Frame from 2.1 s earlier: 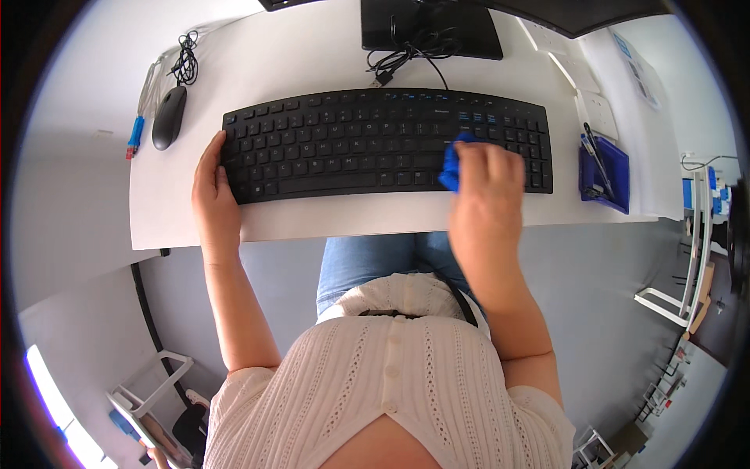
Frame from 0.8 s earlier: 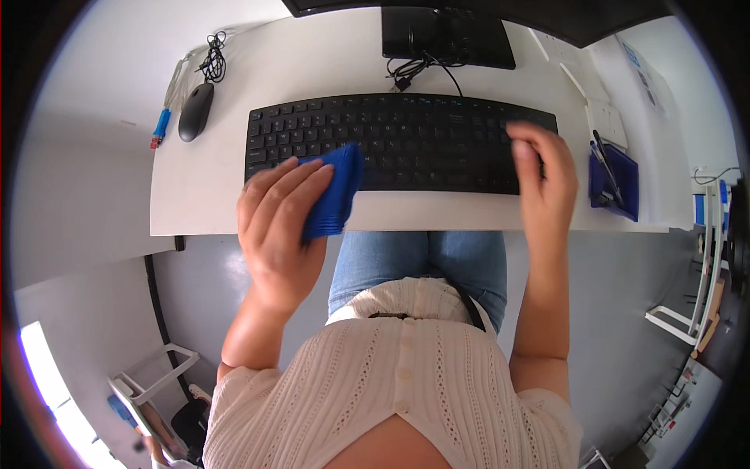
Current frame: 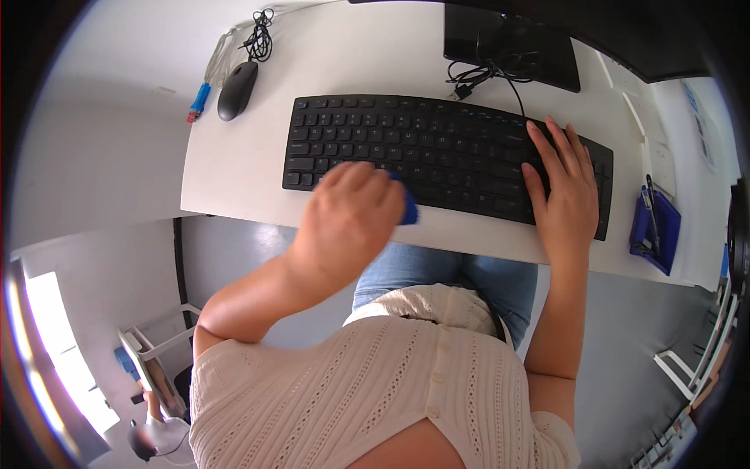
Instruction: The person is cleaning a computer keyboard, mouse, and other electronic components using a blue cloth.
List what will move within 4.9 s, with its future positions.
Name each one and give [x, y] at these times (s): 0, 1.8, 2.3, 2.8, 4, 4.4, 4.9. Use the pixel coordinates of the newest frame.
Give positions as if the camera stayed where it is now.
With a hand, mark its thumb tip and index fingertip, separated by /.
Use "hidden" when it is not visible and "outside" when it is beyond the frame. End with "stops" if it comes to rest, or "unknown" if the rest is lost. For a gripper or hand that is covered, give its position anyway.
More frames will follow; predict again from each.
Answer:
blue cloth: [404, 202] [338, 172] [264, 131] [514, 190] [324, 102] [307, 193] [278, 114]
left hand: [378, 213]/[390, 191] [311, 172]/[326, 156] [267, 149]/[266, 115] [472, 187]/[507, 168] [311, 106]/[330, 90] [303, 200]/[312, 191] [273, 124]/[279, 98]
right hand: [527, 162]/[531, 126] [554, 161]/[548, 128] stops

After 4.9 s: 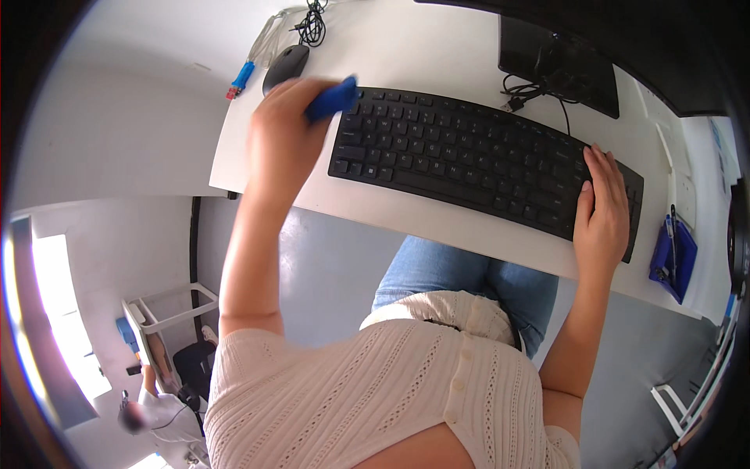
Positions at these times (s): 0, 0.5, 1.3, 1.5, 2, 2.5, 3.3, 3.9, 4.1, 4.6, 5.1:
blue cloth: [333, 100] [402, 149] [410, 85] [456, 102] [440, 208] [445, 88] [496, 252] [555, 271] [594, 196] [530, 146] [571, 139]
left hand: [326, 109]/[336, 84] [375, 152]/[407, 143] [389, 93]/[419, 63] [429, 107]/[454, 79] [415, 226]/[454, 209] [438, 103]/[443, 68] [472, 266]/[503, 254] [506, 241]/[510, 187] [478, 180]/[477, 139] stops
right hand: [592, 182]/[589, 149] [590, 183]/[589, 151] [585, 182]/[589, 152] [580, 183]/[584, 154] [581, 183]/[585, 156] [580, 181]/[586, 154] [585, 184]/[589, 158] [532, 283]/[554, 234] [593, 211]/[606, 172] [540, 158]/[545, 152] [583, 151]/[586, 141]

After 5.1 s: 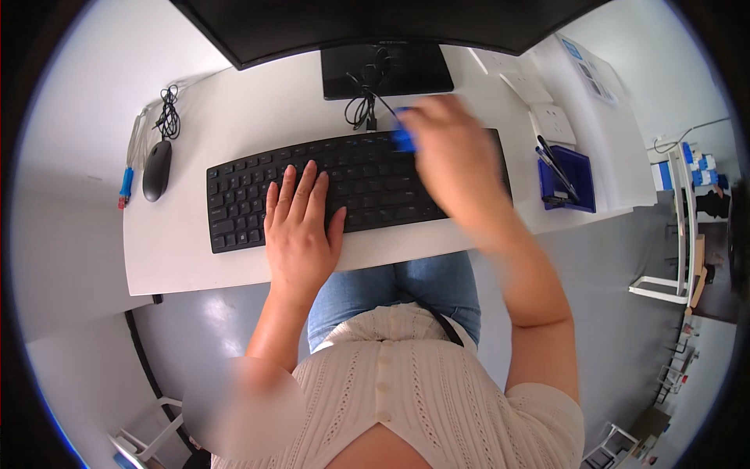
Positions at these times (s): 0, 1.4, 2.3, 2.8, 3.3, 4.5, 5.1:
blue cloth: [403, 131] [445, 149] [461, 230] [506, 229] [457, 217] [480, 278] [484, 281]
black wired keyboard: [360, 183] [360, 183] [360, 183] [360, 183] [360, 183] [367, 172] [374, 175]
left hand: [333, 208]/[322, 174] [363, 231]/[336, 174] [356, 229]/[334, 173] [353, 230]/[331, 174] [359, 232]/[334, 174] [328, 236]/[336, 149] [298, 188]/[303, 177]
right hand: [419, 137]/[418, 126] [460, 154]/[453, 147] [466, 240]/[461, 219] [510, 243]/[515, 215] [472, 229]/[467, 200] [481, 289]/[482, 260] [485, 290]/[488, 263]

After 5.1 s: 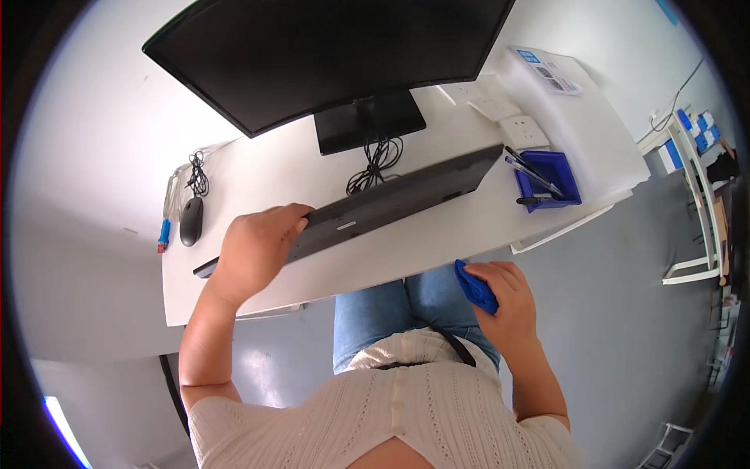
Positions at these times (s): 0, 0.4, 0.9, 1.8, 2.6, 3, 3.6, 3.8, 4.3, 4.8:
blue cloth: [475, 287] [490, 290] [467, 238] [455, 196] [353, 184] [436, 143] [344, 206] [396, 181] [315, 157] [370, 190]
black wired keyboard: [366, 211] [359, 217] [367, 233] [373, 234] [373, 233] [373, 232] [369, 228] [358, 228] stops
left hand: [300, 223]/[304, 215] [275, 206]/[288, 210] [313, 199]/[322, 204] [325, 224]/[331, 211] [327, 224]/[332, 214] [331, 224]/[333, 210] [315, 225]/[329, 183] [321, 214]/[327, 165] [305, 171]/[304, 147] [345, 209]/[364, 188]
right hand: [479, 297]/[472, 269] [483, 290]/[484, 269] [473, 245]/[457, 219] [453, 210]/[453, 180] [343, 208]/[347, 191] [440, 148]/[441, 135] [353, 182]/[354, 167] [403, 154]/[404, 145] [367, 251]/[358, 179] [385, 263]/[369, 217]

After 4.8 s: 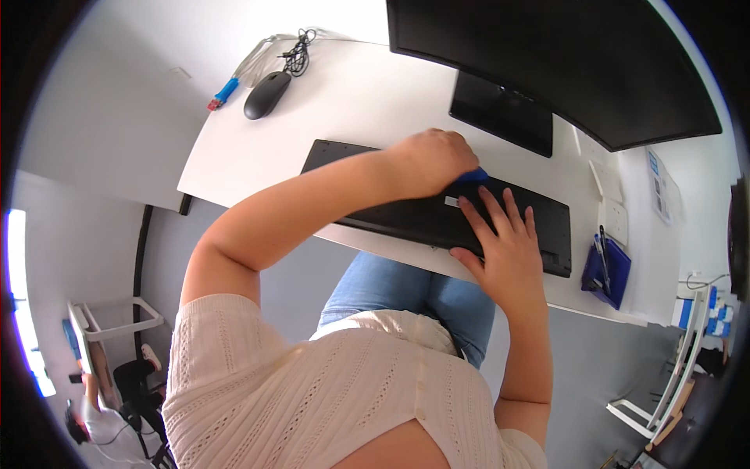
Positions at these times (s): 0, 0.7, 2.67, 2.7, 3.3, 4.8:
blue cloth: [472, 175] [275, 149] [272, 163] [268, 159] [337, 181] [509, 258]
left hand: [439, 176]/[468, 169] [254, 162]/[264, 153] [264, 179]/[276, 148] [254, 179]/[261, 146] [325, 199]/[340, 179] [304, 184]/[339, 155]
right hand: [451, 252]/[463, 202] [454, 250]/[463, 198] [451, 246]/[467, 197] [450, 245]/[466, 197] [449, 244]/[466, 197] [500, 283]/[506, 255]

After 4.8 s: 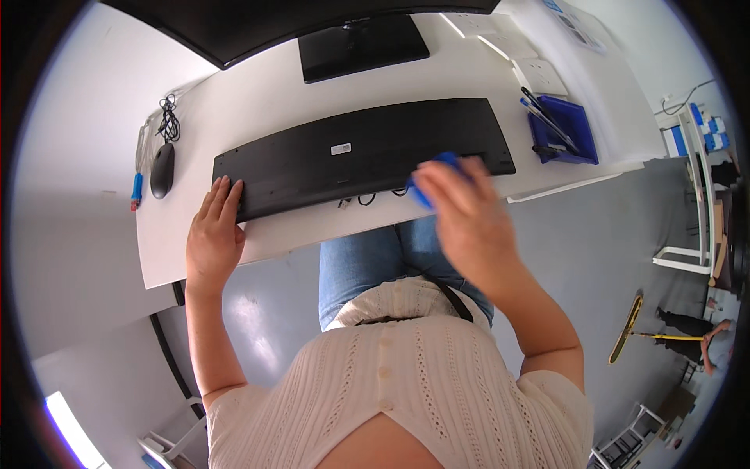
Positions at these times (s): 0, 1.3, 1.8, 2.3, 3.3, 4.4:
blue cloth: [434, 178] [438, 206] [423, 194] [375, 205] [448, 171] [561, 223]
black wired keyboard: [361, 152] [344, 139] [334, 143] [337, 139] [349, 130] [349, 130]
left hand: [226, 225]/[236, 183] [234, 129]/[241, 133] [261, 154]/[247, 118] [309, 192]/[295, 128] [295, 194]/[281, 131] [496, 156]/[511, 129]
right hand: [441, 208]/[426, 178] [442, 224]/[430, 187] [426, 203]/[421, 169] [377, 219]/[373, 192] [451, 200]/[446, 175] [583, 211]/[566, 197]

